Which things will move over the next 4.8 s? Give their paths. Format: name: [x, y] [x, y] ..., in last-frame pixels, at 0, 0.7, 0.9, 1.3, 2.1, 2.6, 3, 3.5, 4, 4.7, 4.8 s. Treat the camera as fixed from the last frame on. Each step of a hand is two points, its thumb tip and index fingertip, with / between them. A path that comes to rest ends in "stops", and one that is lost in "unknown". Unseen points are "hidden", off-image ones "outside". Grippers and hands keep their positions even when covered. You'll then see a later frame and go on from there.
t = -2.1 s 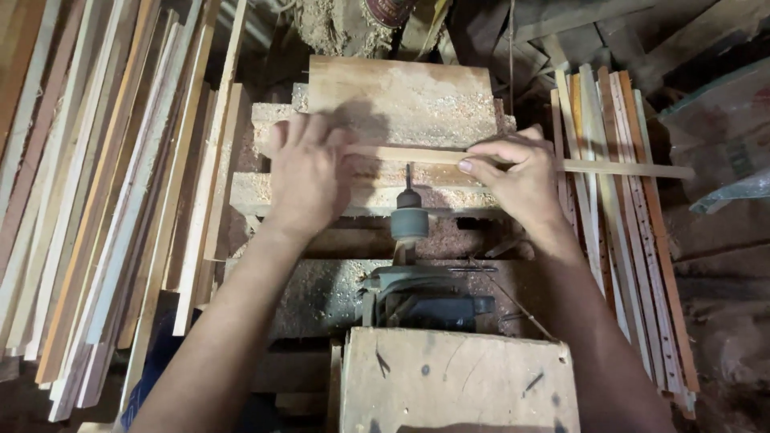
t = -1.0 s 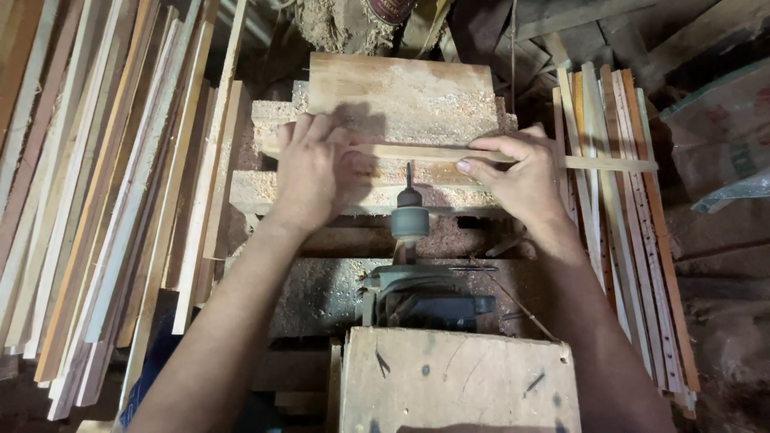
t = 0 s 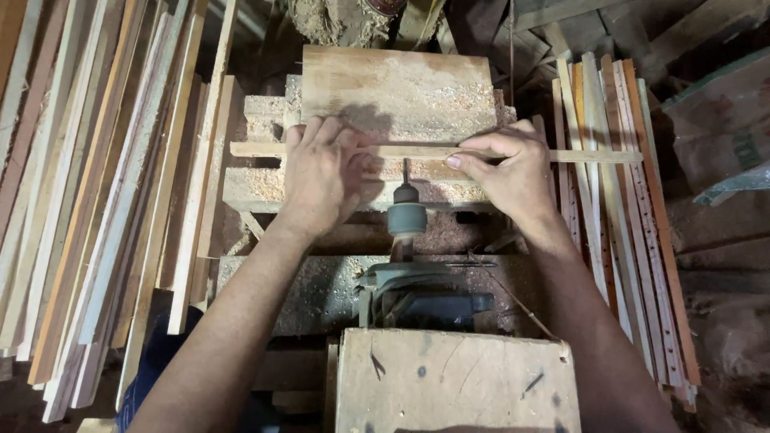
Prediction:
pale wooden strip: [438, 153] [435, 160] [420, 150] [415, 149] [410, 143] [392, 150] [390, 155] [380, 148] [373, 151] [363, 145] [355, 150]
right hand: [452, 161]/[462, 151] [450, 167]/[462, 155] [442, 160]/[452, 146] [433, 157]/[442, 145] [436, 153]/[448, 133] [440, 157]/[451, 146] stops

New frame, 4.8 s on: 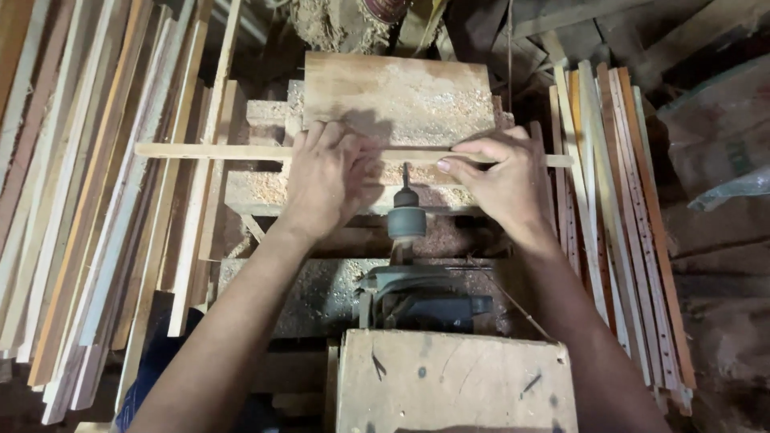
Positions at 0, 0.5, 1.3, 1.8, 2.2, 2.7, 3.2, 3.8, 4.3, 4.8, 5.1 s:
pale wooden strip: [356, 155] [355, 155] [364, 149] [336, 149] [331, 152] [332, 151] [290, 140] [231, 144] [223, 144] stops
left hand: [364, 171]/[366, 155] [357, 171]/[360, 158] [291, 95]/[315, 76] [374, 164]/[373, 150] [368, 164]/[362, 153] [367, 162]/[365, 156] [339, 160]/[335, 145] [366, 159]/[371, 148] [364, 156]/[366, 144] [368, 163]/[372, 151] [369, 165]/[374, 158]
right hand: [445, 166]/[456, 151] [441, 163]/[454, 152] [447, 156]/[452, 140] [445, 157]/[456, 146] [442, 161]/[455, 150] [439, 161]/[455, 146] [459, 153]/[472, 130] [434, 156]/[442, 140] [443, 154]/[444, 139] [446, 157]/[445, 147] [445, 162]/[446, 150]

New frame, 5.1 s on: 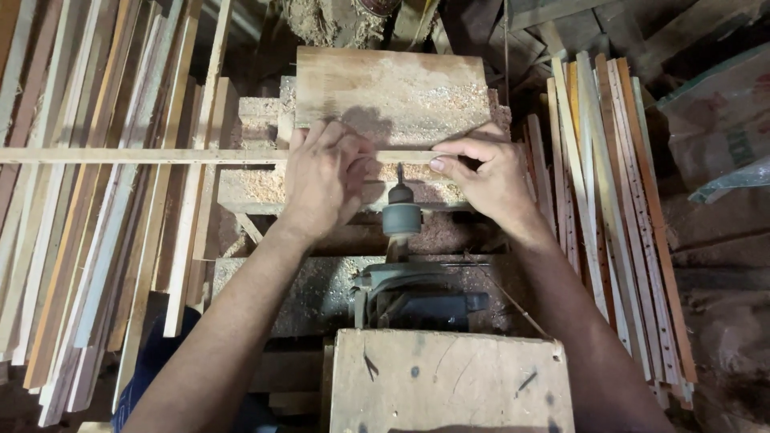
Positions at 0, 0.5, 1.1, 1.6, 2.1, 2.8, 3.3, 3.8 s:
pale wooden strip: [212, 156] [203, 152] [191, 157] [193, 157] [184, 150] [184, 155] [271, 140] [350, 147]
left hand: [360, 169]/[365, 163] [359, 174]/[359, 152] [356, 169]/[359, 158] [356, 174]/[359, 163] [360, 167]/[365, 151] [362, 173]/[365, 162] [298, 156]/[298, 136] [396, 183]/[404, 161]
right hand: [438, 164]/[438, 152] [436, 160]/[437, 143] [425, 163]/[425, 153] [428, 167]/[426, 157] [420, 161]/[418, 150] [423, 167]/[421, 156] [465, 165]/[470, 142] [514, 226]/[512, 210]

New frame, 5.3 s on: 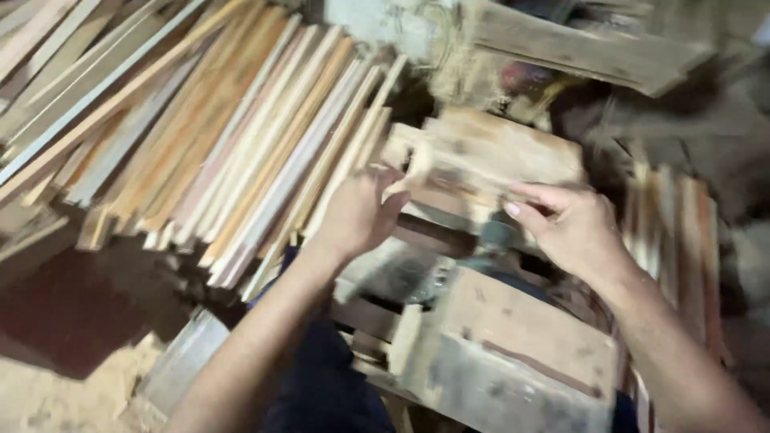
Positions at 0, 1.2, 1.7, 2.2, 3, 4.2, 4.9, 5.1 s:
orange wooden strip: [279, 154] [313, 147] [514, 159] [570, 190] [594, 195] [586, 198] stops
left hand: [402, 195]/[405, 176] [226, 225]/[214, 216] [383, 164]/[389, 159] [445, 181]/[451, 175] [462, 182]/[463, 177] [460, 188]/[464, 177] [452, 182]/[455, 177] [450, 185]/[452, 178]
right hand: [512, 208]/[513, 182] [261, 202]/[256, 200] [461, 162]/[454, 156] [507, 193]/[512, 180] [506, 193]/[517, 184] [501, 193]/[513, 183] [490, 187]/[501, 180] [490, 189]/[501, 181]

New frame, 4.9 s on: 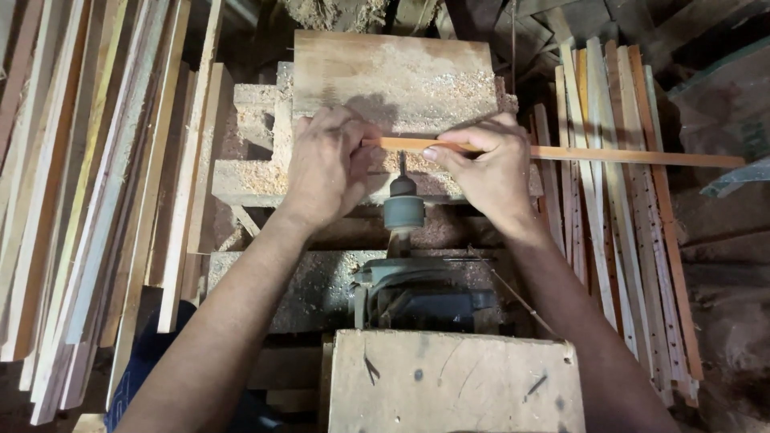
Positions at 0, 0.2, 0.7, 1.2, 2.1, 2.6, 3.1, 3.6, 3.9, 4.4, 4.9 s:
orange wooden strip: [550, 153] [549, 154] [546, 154] [528, 146] [524, 150] [478, 140] [453, 140] [438, 142] [436, 143] [437, 148] [412, 143]
left hand: [375, 153]/[377, 146] [374, 157]/[375, 147] [370, 160]/[374, 147] [348, 150]/[351, 145] [348, 156]/[351, 148] [301, 145]/[302, 132] [364, 148]/[359, 135] [362, 150]/[360, 143] [361, 155]/[360, 148] [366, 158]/[361, 150] [358, 154]/[358, 145]
right hand: [427, 151]/[439, 139] [427, 154]/[440, 141] [428, 150]/[439, 137] [445, 152]/[461, 130] [446, 156]/[464, 132] [485, 158]/[504, 130] [461, 150]/[477, 134] [447, 152]/[462, 139] stops

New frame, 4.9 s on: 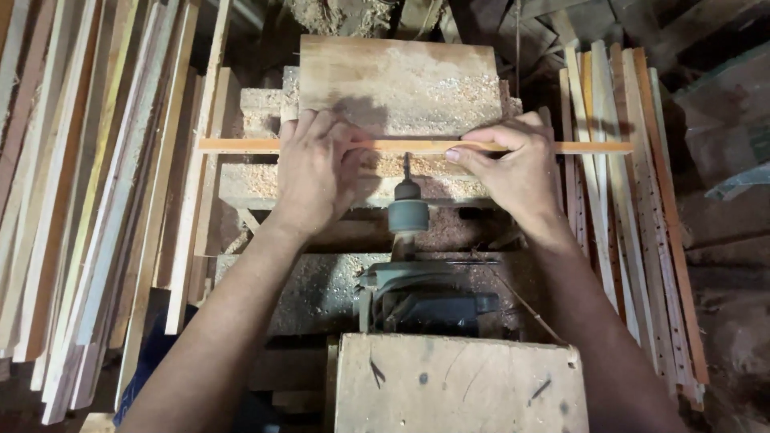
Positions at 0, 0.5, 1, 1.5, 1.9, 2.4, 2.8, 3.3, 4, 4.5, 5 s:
orange wooden strip: [417, 147] [417, 148] [403, 142] [397, 149] [397, 151] [375, 149] [377, 148] [359, 140] [352, 151] [340, 139] [331, 147]
left hand: [363, 157]/[363, 148] [361, 160]/[361, 154] [370, 159]/[371, 142] [362, 161]/[364, 152] [364, 163]/[364, 152] [361, 164]/[365, 152] [362, 160]/[366, 153] [349, 155]/[350, 142] [361, 163]/[363, 156] [353, 177]/[358, 145] [361, 159]/[363, 151]

